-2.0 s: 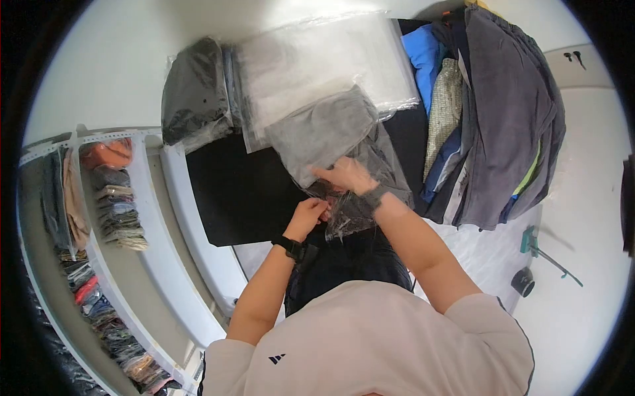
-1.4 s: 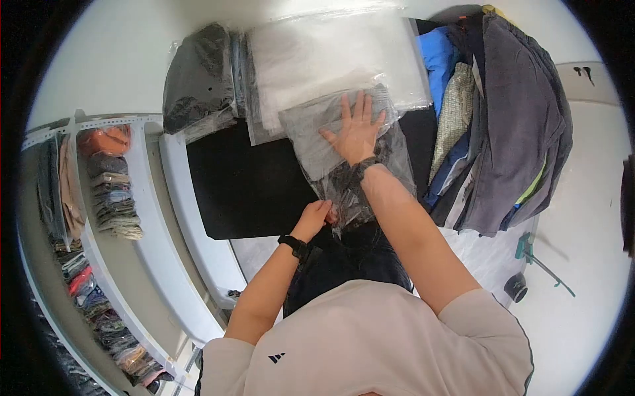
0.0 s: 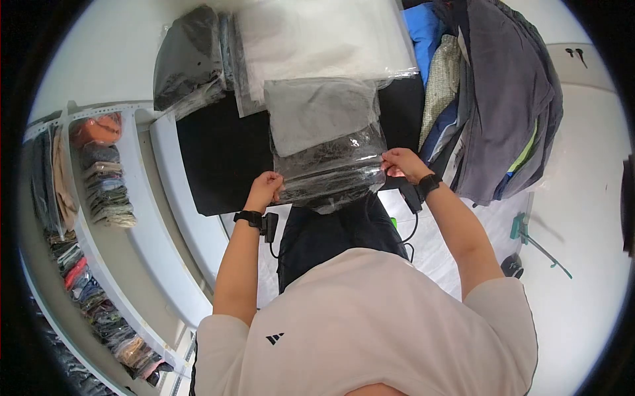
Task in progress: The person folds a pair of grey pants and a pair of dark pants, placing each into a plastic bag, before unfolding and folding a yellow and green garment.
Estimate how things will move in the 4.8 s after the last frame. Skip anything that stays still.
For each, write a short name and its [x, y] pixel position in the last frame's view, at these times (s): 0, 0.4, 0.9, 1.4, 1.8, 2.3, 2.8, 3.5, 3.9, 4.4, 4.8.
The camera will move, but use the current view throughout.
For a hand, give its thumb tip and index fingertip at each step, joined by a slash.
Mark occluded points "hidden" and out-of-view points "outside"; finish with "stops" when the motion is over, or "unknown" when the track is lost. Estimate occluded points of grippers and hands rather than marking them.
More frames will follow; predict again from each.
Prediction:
light grey pants in clear plastic bag: [325, 134] [326, 135] [343, 179] [332, 118] [332, 132] [331, 134] [330, 135] [330, 133] [331, 127] [330, 124] [324, 124]
left hand: [280, 176]/[281, 180] [283, 188]/[283, 189] [194, 169]/[214, 158] [208, 143]/[213, 134] [274, 195]/[281, 183] [288, 159]/[285, 157] [275, 161]/[276, 163] [283, 172]/[287, 168] [281, 156]/[284, 168] [279, 148]/[280, 165] [293, 144]/[280, 130]
right hand: [384, 152]/[381, 159] [379, 172]/[375, 177] [469, 126]/[452, 103] [478, 105]/[455, 91] [404, 177]/[397, 175] [377, 124]/[387, 117] [388, 134]/[389, 132] [392, 151]/[386, 146] [392, 141]/[390, 147] [379, 135]/[380, 127] [345, 120]/[339, 100]

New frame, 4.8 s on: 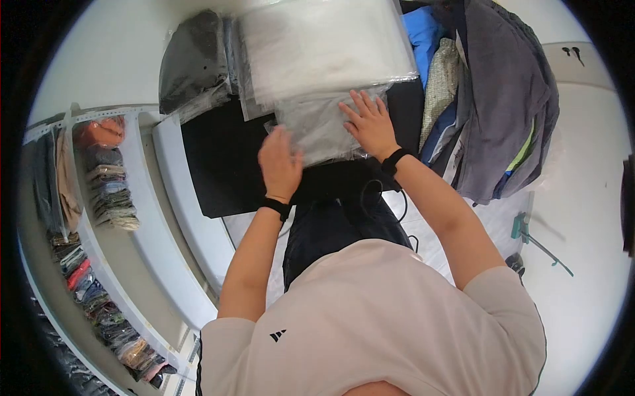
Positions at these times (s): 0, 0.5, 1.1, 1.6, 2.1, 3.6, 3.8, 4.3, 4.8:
light grey pants in clear plastic bag: [327, 127] [330, 122] [330, 122] [332, 122] [331, 118] [333, 114] [333, 115] [335, 119] [331, 135]
left hand: [298, 147]/[286, 133] [321, 138]/[315, 111] [322, 135]/[316, 110] [327, 137]/[325, 110] [328, 135]/[325, 110] [326, 132]/[321, 106] [326, 132]/[321, 106] [283, 119]/[276, 107] [277, 127]/[282, 134]
right hand: [348, 123]/[342, 104] [347, 120]/[342, 102] [345, 119]/[340, 101] [340, 124]/[333, 105] [340, 120]/[334, 101] [341, 120]/[337, 101] [341, 120]/[336, 100] [382, 105]/[399, 92] [381, 112]/[379, 121]

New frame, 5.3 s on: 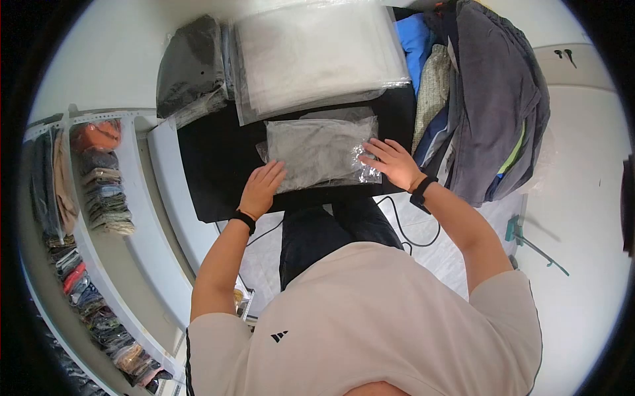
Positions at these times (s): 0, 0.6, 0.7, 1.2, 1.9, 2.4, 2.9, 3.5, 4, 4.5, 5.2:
light grey pants in clear plastic bag: [321, 151] [319, 143] [318, 154] [314, 164] [308, 155] [294, 155] [155, 74] [175, 62] [180, 66] stops
dark grey pants: [496, 99] [496, 99] [496, 99] [496, 99] [496, 99] [496, 99] [496, 99] [496, 99] [496, 99] [491, 97] [469, 124]
left hand: [272, 181]/[282, 168] [271, 159]/[275, 148] [265, 147]/[268, 147] [276, 173]/[271, 162] [271, 168]/[272, 170] [260, 178]/[255, 166] [150, 122]/[145, 120] [185, 90]/[187, 99] [238, 154]/[239, 157] [228, 175]/[230, 175] [228, 164]/[231, 161]
right hand: [383, 161]/[365, 154] [369, 145]/[368, 127] [366, 140]/[367, 134] [359, 160]/[358, 145] [358, 155]/[360, 161] [360, 140]/[365, 148] outside/[212, 3] [301, 52]/[299, 59] [476, 90]/[471, 87] [526, 90]/[526, 95] [511, 125]/[511, 124]

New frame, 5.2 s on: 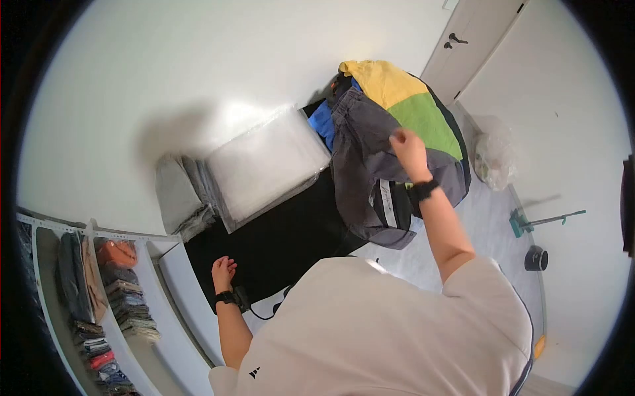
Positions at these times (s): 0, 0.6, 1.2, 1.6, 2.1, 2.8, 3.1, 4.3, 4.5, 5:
dark grey pants: [375, 163] [367, 181] [336, 222] [344, 225] [314, 236] [267, 225] [275, 226] [281, 238] stops
left hand: [225, 258]/[227, 257] [227, 239]/[225, 232] [324, 256]/[324, 229] [286, 239]/[288, 224] [217, 269]/[212, 254] [200, 246]/[195, 245] [229, 277]/[213, 273] [237, 290]/[220, 287] [235, 280]/[217, 275] [235, 277]/[224, 272]
right hand: [389, 141]/[393, 140] [372, 144]/[374, 134] [356, 242]/[348, 229] [399, 232]/[398, 221] [439, 197]/[441, 190] [338, 144]/[338, 132] [352, 219]/[353, 218] [342, 207]/[342, 201] [309, 227]/[311, 222] [284, 243]/[288, 238]

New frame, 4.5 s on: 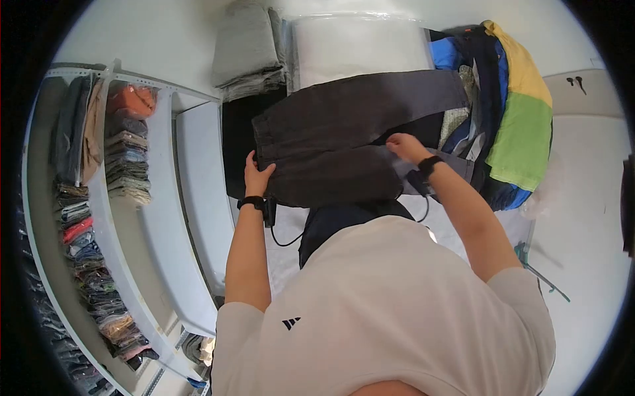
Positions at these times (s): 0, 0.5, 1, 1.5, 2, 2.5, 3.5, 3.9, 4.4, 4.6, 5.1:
dark grey pants: [347, 142] [346, 144] [341, 143] [358, 138] [362, 99] [298, 85] [340, 140] [339, 140] [338, 139] [338, 139] [346, 134]
left hand: [274, 166]/[252, 152] [276, 162]/[263, 151] [269, 170]/[264, 151] [242, 180]/[225, 153] unknown
right hand: [389, 146]/[391, 142] [352, 149]/[357, 144] [350, 153]/[346, 138] [446, 136]/[447, 117] [443, 115]/[449, 88] [436, 132]/[436, 124] [437, 149]/[444, 149] [434, 143]/[441, 131] [437, 134]/[445, 133] [433, 140]/[444, 144] [452, 131]/[458, 128]

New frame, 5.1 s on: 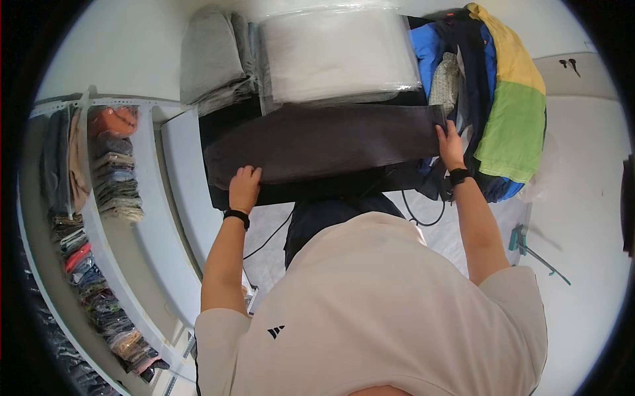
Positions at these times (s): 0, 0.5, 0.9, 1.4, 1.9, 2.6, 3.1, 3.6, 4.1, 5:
dark grey pants: [322, 140] [315, 149] [318, 151] [318, 148] [312, 154] [319, 156] [324, 157] [296, 159] stops
left hand: [255, 183]/[259, 171] [261, 177]/[264, 162] [271, 185]/[270, 160] [283, 128]/[280, 112] [287, 137]/[291, 127] [286, 162]/[303, 143] [285, 163]/[303, 143] [287, 163]/[303, 145] [298, 160]/[304, 143] [310, 148]/[304, 148]
right hand: [436, 127]/[443, 123] [401, 128]/[403, 115] [429, 145]/[445, 142] [376, 122]/[376, 111] [317, 131]/[308, 124] [406, 143]/[402, 125] [423, 148]/[429, 142] [314, 170]/[315, 139] [367, 131]/[363, 111] [357, 124]/[358, 121]

